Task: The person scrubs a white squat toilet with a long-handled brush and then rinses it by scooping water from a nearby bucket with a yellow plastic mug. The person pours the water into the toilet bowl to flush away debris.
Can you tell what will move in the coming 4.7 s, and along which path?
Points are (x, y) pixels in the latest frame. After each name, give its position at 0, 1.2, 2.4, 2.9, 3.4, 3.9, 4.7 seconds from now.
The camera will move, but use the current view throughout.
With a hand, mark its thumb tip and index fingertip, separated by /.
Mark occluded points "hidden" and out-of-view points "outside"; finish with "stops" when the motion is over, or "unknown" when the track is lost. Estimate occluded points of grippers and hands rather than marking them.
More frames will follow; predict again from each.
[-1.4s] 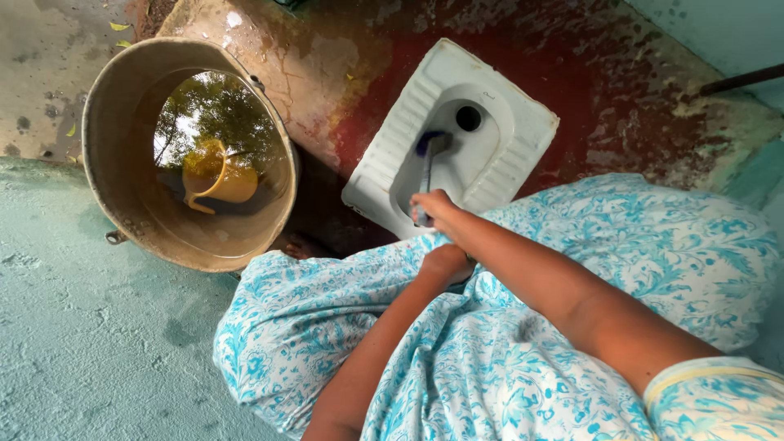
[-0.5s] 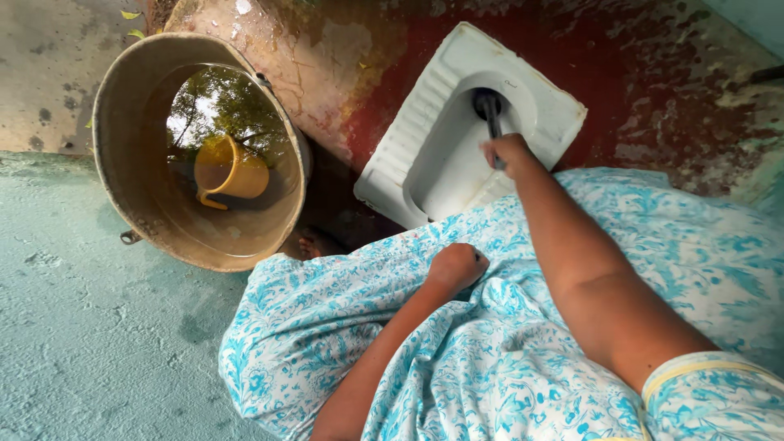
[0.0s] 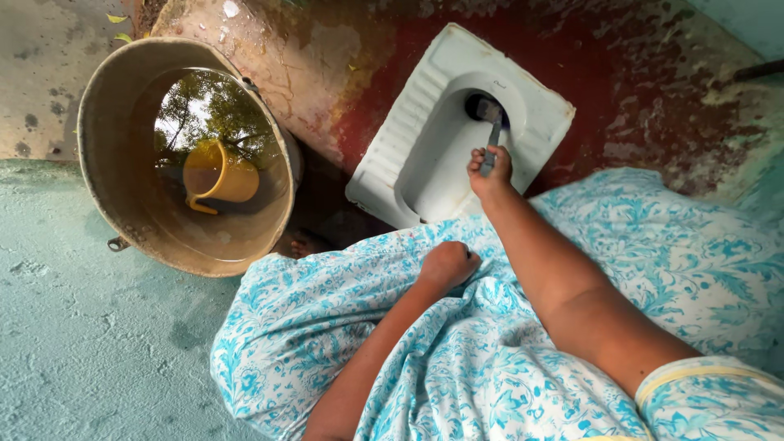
long-handled toilet brush with purple bristles: (492, 137) (427, 184) (476, 200) (422, 210) (446, 208) (409, 187) (403, 161)
left hand: (474, 257)/(463, 266) (486, 287)/(470, 288) (479, 273)/(465, 272) (439, 221)/(438, 242) (443, 233)/(440, 232) (410, 217)/(399, 220) (391, 198)/(377, 212)
right hand: (491, 143)/(487, 148) (438, 221)/(440, 220) (498, 219)/(499, 213) (452, 258)/(454, 244) (470, 305)/(474, 256) (470, 282)/(489, 270) (466, 276)/(471, 268)

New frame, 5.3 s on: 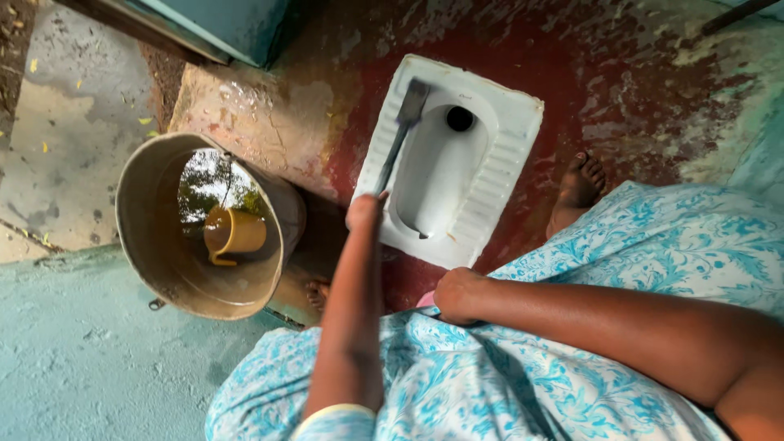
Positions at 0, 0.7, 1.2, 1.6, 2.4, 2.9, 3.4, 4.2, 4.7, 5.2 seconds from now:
long-handled toilet brush with purple bristles: (392, 156) (361, 150) (487, 177) (454, 146) (478, 168) (484, 176) (484, 175) (461, 181) (447, 209) (403, 242)
left hand: (389, 191)/(372, 205) (365, 196)/(354, 204) (453, 210)/(436, 212) (441, 186)/(428, 193) (456, 211)/(441, 215) (459, 205)/(446, 208) (464, 202)/(450, 206) (435, 226)/(418, 227) (406, 245)/(399, 248) (364, 274)/(356, 271)
right hand: (446, 316)/(455, 308) (445, 310)/(453, 306) (446, 304)/(452, 302) (440, 303)/(444, 304) (436, 303)/(438, 301) (433, 305)/(434, 304) (431, 302)/(430, 301) (440, 310)/(443, 306) (444, 317)/(448, 310) (443, 324)/(450, 322)

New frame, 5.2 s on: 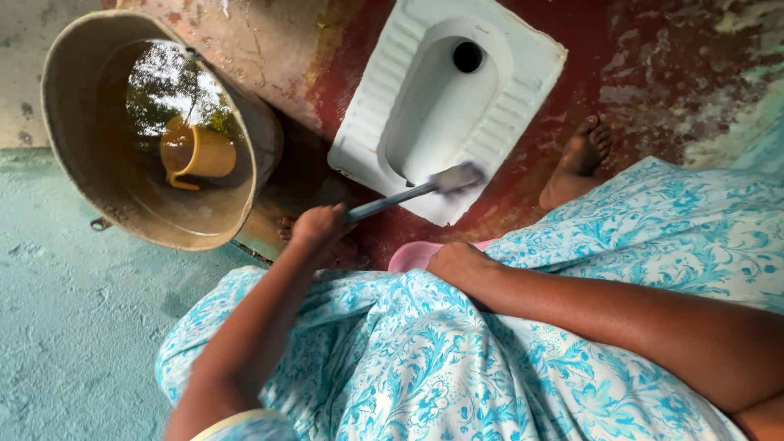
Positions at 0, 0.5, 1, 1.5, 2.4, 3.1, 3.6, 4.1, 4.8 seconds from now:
long-handled toilet brush with purple bristles: (398, 197) (368, 205) (395, 215) (400, 203) (348, 185) (342, 214) (355, 218) (368, 189) (423, 172)
left hand: (353, 228)/(344, 223) (331, 229)/(314, 225) (359, 243)/(344, 239) (366, 238)/(349, 237) (323, 225)/(302, 226) (299, 246)/(280, 242) (314, 248)/(305, 250) (349, 232)/(334, 232) (429, 206)/(428, 222)
right hand: (439, 289)/(445, 288) (446, 289)/(452, 287) (442, 289)/(447, 285) (440, 286)/(445, 278) (442, 280)/(439, 272) (448, 280)/(452, 273) (449, 280)/(451, 274) (441, 282)/(440, 271) (437, 250)/(442, 265)

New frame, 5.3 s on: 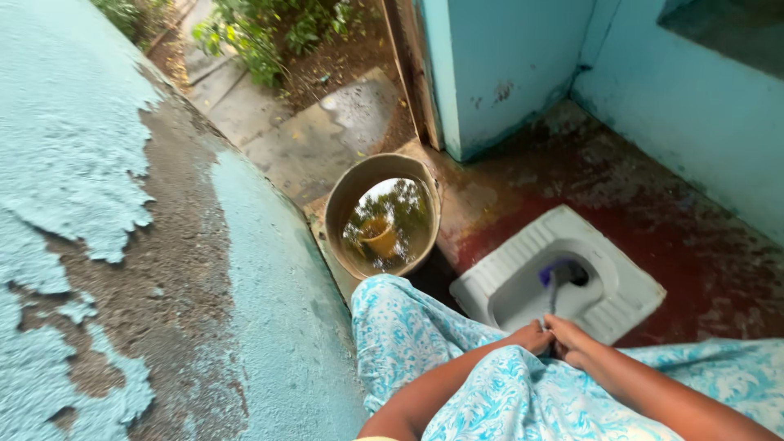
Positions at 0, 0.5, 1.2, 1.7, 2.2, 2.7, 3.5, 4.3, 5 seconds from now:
long-handled toilet brush with purple bristles: (551, 304) (583, 338) (551, 366) (564, 313) (603, 365) (581, 358) (585, 284) (603, 264) (600, 257)
left hand: (560, 317)/(547, 322) (526, 319)/(524, 309) (482, 225)/(477, 225) (484, 212)/(482, 210) (477, 218)/(476, 217) (479, 222)/(478, 224) (478, 215)/(477, 213) (497, 237)/(491, 233) (507, 260)/(499, 256)
right hand: (541, 307)/(535, 320) (580, 349)/(587, 357) (544, 365)/(549, 372) (541, 298)/(543, 308) (599, 367)/(615, 370) (568, 359)/(585, 367) (572, 298)/(585, 288) (587, 271)/(596, 263) (587, 269)/(596, 257)

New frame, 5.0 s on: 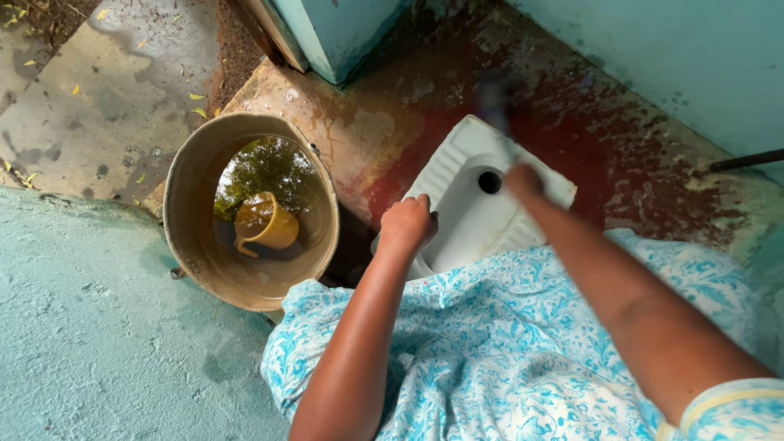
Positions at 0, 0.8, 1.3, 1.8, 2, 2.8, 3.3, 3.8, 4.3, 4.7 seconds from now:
long-handled toilet brush with purple bristles: (503, 142) (556, 174) (572, 187) (546, 172) (545, 171) (562, 190) stops
yellow plastic mug: (266, 223) (266, 223) (266, 223) (266, 223) (252, 216) (281, 217) (314, 212) (388, 259) (401, 275) (431, 291)
left hand: (436, 216)/(423, 210) (441, 216)/(429, 205) (354, 239)/(342, 230) (251, 235)/(237, 218) (266, 221)/(250, 207) (276, 210)/(267, 208) (299, 212)/(291, 201) (368, 273)/(376, 261) (391, 295)/(403, 291) (422, 315)/(429, 315)
right hand: (508, 177)/(514, 160) (577, 214)/(593, 215) (575, 237)/(596, 246) (551, 217)/(575, 206) (542, 210)/(562, 198) (524, 210)/(538, 196) (516, 208)/(525, 195) (453, 219)/(446, 214) (409, 253)/(399, 250) (455, 275)/(443, 265)

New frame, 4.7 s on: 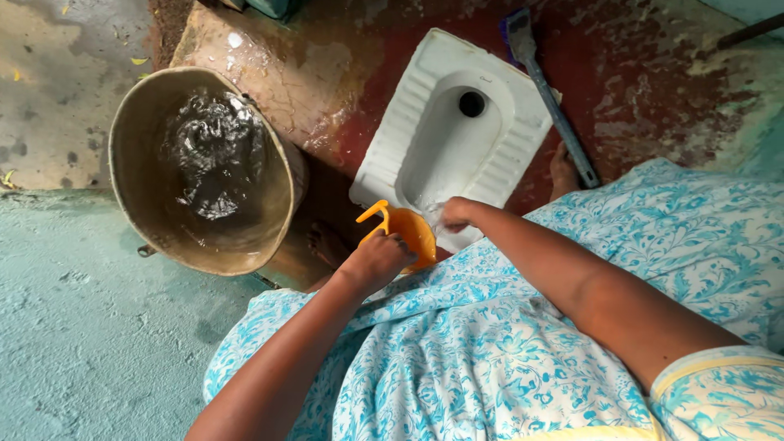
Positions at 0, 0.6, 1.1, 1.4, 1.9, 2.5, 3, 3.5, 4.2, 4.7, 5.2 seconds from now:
yellow plastic mug: (403, 238) (469, 202) (458, 190) (461, 145) (421, 164) (202, 158) (212, 239) (241, 196) (377, 171) (449, 145) (419, 154)
left hand: (401, 263)/(409, 261) (466, 229)/(471, 230) (478, 200)/(492, 189) (468, 170)/(487, 157) (437, 152)/(455, 131) (219, 146)/(227, 138) (243, 207)/(240, 208) (244, 191)/(252, 172) (383, 178)/(387, 176) (474, 163)/(486, 156) (445, 163)/(452, 155)
right hand: (442, 214)/(430, 206) (499, 171)/(497, 162) (507, 141)/(502, 135) (505, 92)/(494, 94) (460, 116)/(454, 102) (447, 59)/(434, 51) (438, 129)/(432, 124) (427, 148)/(421, 145) (452, 82)/(456, 67) (492, 102)/(487, 92) (511, 135)/(506, 138)

